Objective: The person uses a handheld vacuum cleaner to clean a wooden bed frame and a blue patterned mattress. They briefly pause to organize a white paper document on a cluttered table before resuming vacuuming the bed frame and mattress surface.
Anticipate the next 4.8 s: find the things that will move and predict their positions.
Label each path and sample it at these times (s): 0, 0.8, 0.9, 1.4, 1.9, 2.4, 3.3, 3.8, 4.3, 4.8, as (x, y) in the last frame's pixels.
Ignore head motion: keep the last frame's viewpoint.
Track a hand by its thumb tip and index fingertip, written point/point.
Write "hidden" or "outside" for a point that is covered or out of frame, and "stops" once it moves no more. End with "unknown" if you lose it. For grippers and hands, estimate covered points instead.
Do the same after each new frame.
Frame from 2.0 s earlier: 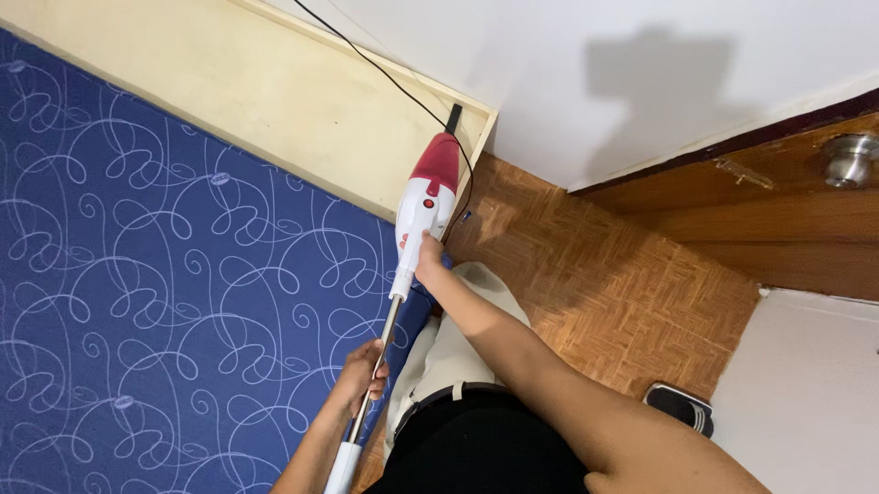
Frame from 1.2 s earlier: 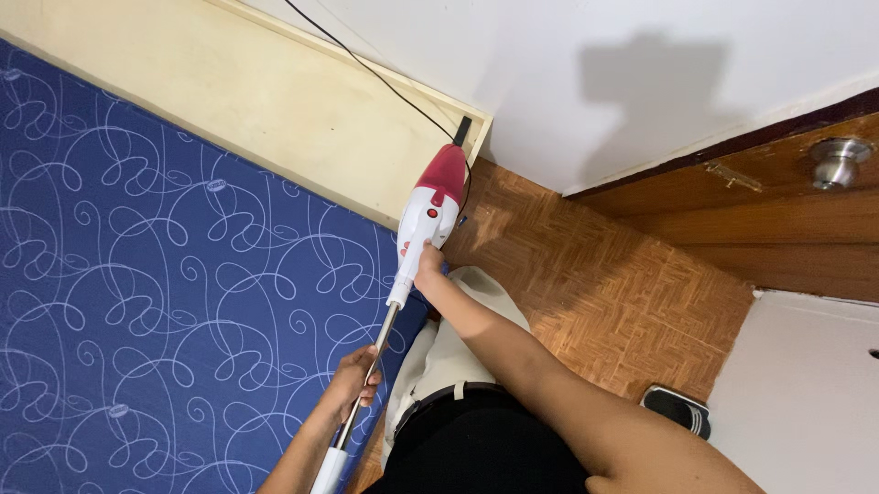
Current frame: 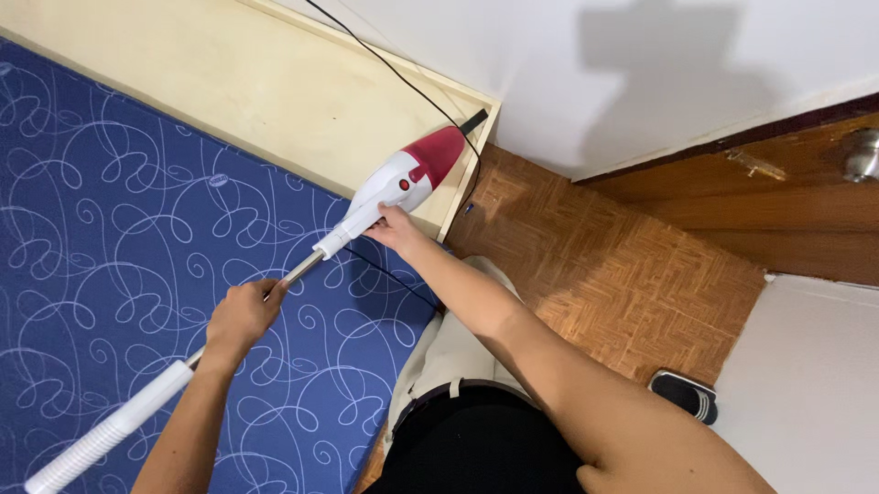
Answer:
red and white stick vacuum cleaner: (391, 193) (367, 202) (365, 206) (360, 225) (349, 246) (341, 261) (342, 280) (340, 296) (366, 280) (392, 251)
left hand: (286, 283)/(279, 283) (241, 287)/(235, 294) (236, 293)/(229, 300) (230, 322)/(225, 328) (217, 345)/(214, 353) (207, 371)/(202, 378) (208, 398)/(204, 402) (207, 421)/(198, 424) (266, 407)/(263, 407) (314, 374)/(313, 377)
right hand: (377, 200)/(368, 200) (355, 212)/(345, 211) (352, 217)/(343, 216) (352, 236)/(338, 234) (352, 247)/(329, 249) (346, 269)/(323, 273) (340, 280)/(322, 286) (333, 300)/(318, 306) (360, 283)/(350, 289) (386, 252)/(376, 260)

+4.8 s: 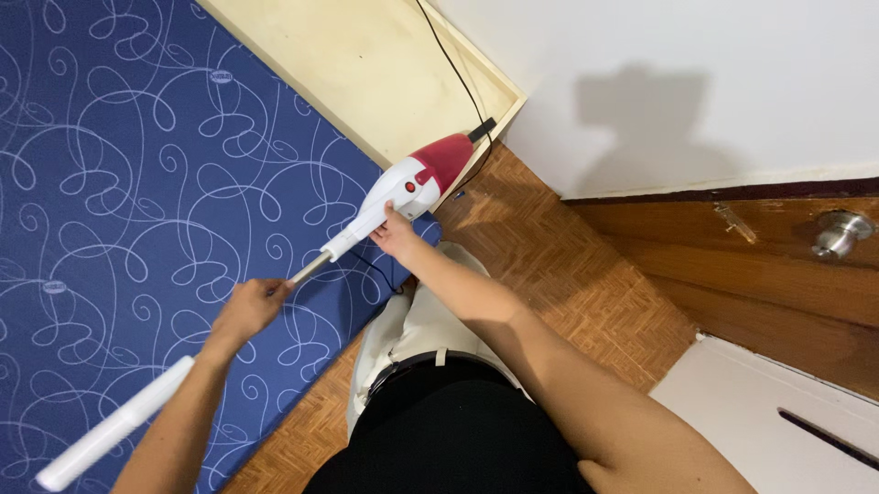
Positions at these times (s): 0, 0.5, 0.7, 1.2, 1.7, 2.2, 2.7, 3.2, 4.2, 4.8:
red and white stick vacuum cleaner: (397, 195) (425, 178) (424, 178) (409, 164) (372, 164) (372, 171) (357, 172) (391, 164) (386, 80) (355, 4)
left hand: (291, 286)/(286, 292) (335, 273)/(338, 268) (336, 285)/(337, 271) (353, 285)/(349, 270) (362, 303)/(357, 290) (392, 305)/(381, 294) (406, 315)/(398, 302) (492, 299)/(467, 283) (530, 226)/(495, 227) (535, 154)/(478, 161)
right hand: (387, 198)/(373, 204) (415, 182)/(399, 186) (415, 182)/(398, 186) (403, 170)/(387, 177) (369, 175)/(358, 186) (366, 185)/(360, 198) (357, 186)/(354, 196) (404, 196)/(400, 186) (427, 155)/(425, 169) (389, 92)/(387, 107)

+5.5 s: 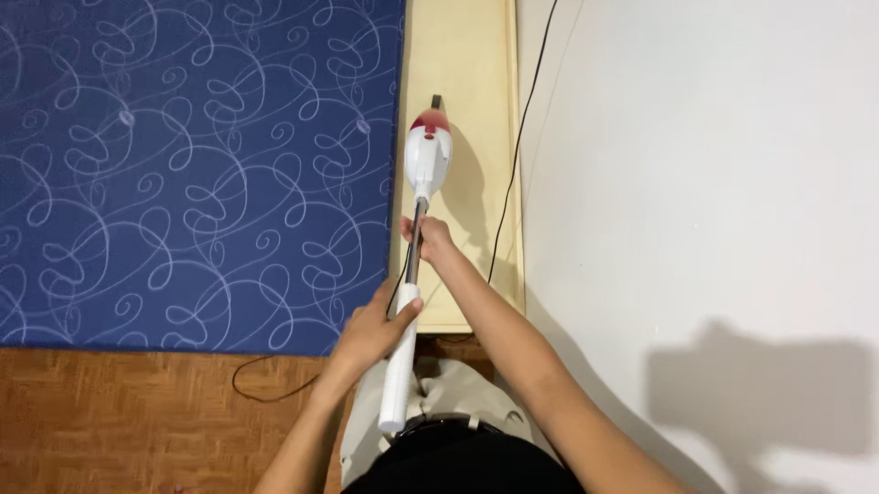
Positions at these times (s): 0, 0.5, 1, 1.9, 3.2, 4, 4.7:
red and white stick vacuum cleaner: (427, 156) (420, 132) (418, 94) (439, 63) (455, 40) (456, 7) (441, 11)
left hand: (408, 308)/(387, 285) (412, 232)/(419, 228) (406, 198)/(418, 204) (427, 168)/(438, 176) (450, 144)/(460, 153) (455, 121)/(465, 127) (422, 133)/(421, 134)
right hand: (423, 213)/(411, 217) (421, 195)/(411, 194) (412, 155)/(407, 165) (431, 193)/(438, 175) (469, 165)/(454, 183) (473, 136)/(459, 153) (415, 164)/(408, 165)

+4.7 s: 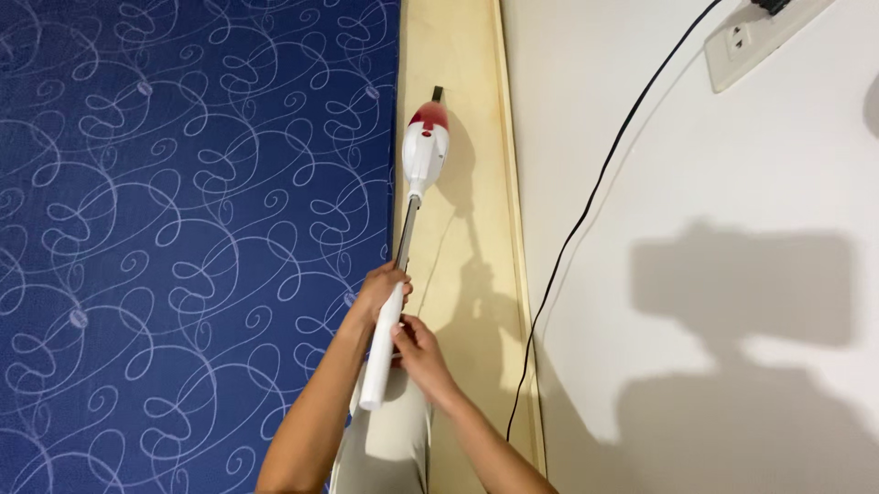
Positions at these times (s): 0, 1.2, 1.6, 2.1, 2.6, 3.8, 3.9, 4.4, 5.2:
red and white stick vacuum cleaner: (423, 155) (438, 182) (428, 207) (415, 254) (421, 256) (424, 262) (423, 261) (428, 267) (375, 262)
thin wooden splinter: hidden hidden (469, 139) (469, 139) (469, 139) (469, 139) (469, 139) (469, 139) (473, 119)
left hand: (406, 273)/(405, 273) (383, 317)/(392, 305) (363, 365)/(373, 353) (356, 415)/(345, 440) (352, 434)/(348, 434) (360, 447)/(350, 434) (360, 446)/(355, 442) (366, 446)/(357, 449) (385, 286)/(377, 286)
right hand: (396, 326)/(390, 319) (426, 310)/(418, 305) (416, 264)/(424, 258) (395, 299)/(396, 315) (395, 290)/(395, 309) (411, 275)/(433, 246) (412, 277)/(431, 247) (410, 272)/(414, 273) (368, 321)/(373, 311)

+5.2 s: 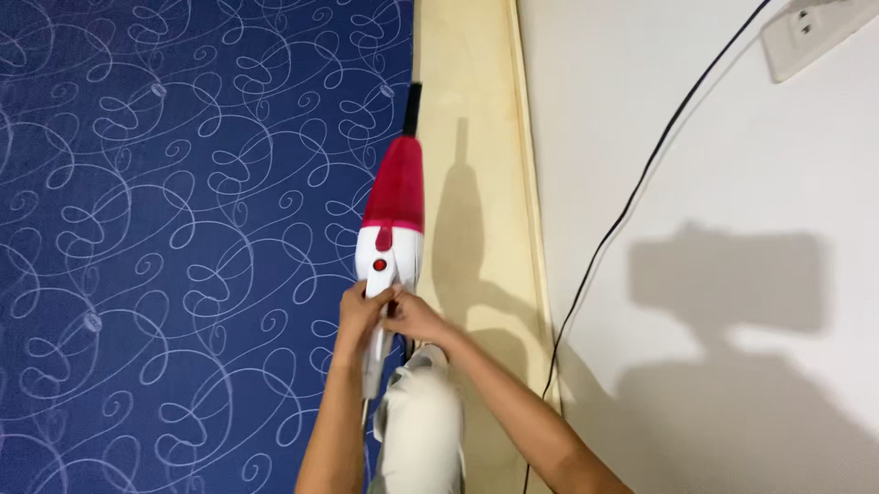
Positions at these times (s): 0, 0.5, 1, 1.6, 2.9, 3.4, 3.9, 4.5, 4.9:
red and white stick vacuum cleaner: (385, 263) (388, 321) (379, 339) (389, 307) (393, 297) (410, 229) (421, 230) (448, 192) (469, 160)
thin wooden splinter: (489, 116) (492, 102) (468, 88) (478, 32) hidden hidden hidden hidden hidden
left hand: (396, 288)/(387, 288) (383, 375)/(371, 362) (378, 390)/(365, 378) (388, 359)/(376, 347) (391, 314)/(397, 331) (407, 262)/(398, 247) (413, 347)/(390, 300) (402, 476)/(383, 418) (441, 374)/(438, 331)
right hand: (378, 324)/(383, 314) (514, 87)/(518, 90) (482, 88)/(481, 97) (490, 50)/(490, 55) (377, 238)/(373, 240) (412, 241)/(411, 267) (429, 209)/(412, 224) (450, 171)/(440, 180) (456, 192)/(467, 173)

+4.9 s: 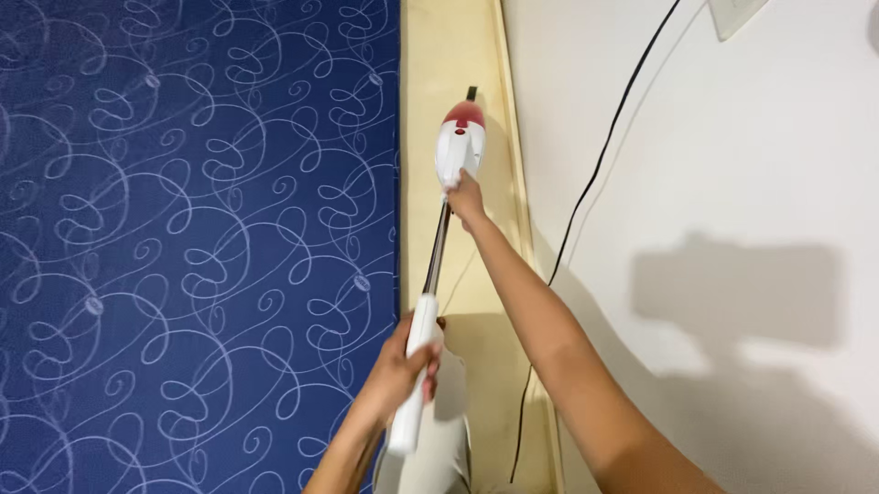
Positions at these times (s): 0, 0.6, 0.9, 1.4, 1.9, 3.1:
red and white stick vacuum cleaner: (459, 151) (473, 149) (480, 141) (491, 132) (492, 112) (489, 89)
left hand: (434, 355)/(431, 316) (457, 317)/(449, 280) (465, 296)/(457, 264) (502, 278)/(493, 250) (499, 223)/(498, 216) (496, 191)/(501, 193)
right hand: (448, 184)/(458, 165) (453, 225)/(449, 225) (461, 213)/(457, 214) (487, 200)/(482, 197) (502, 210)/(496, 204) (616, 219)/(632, 196)

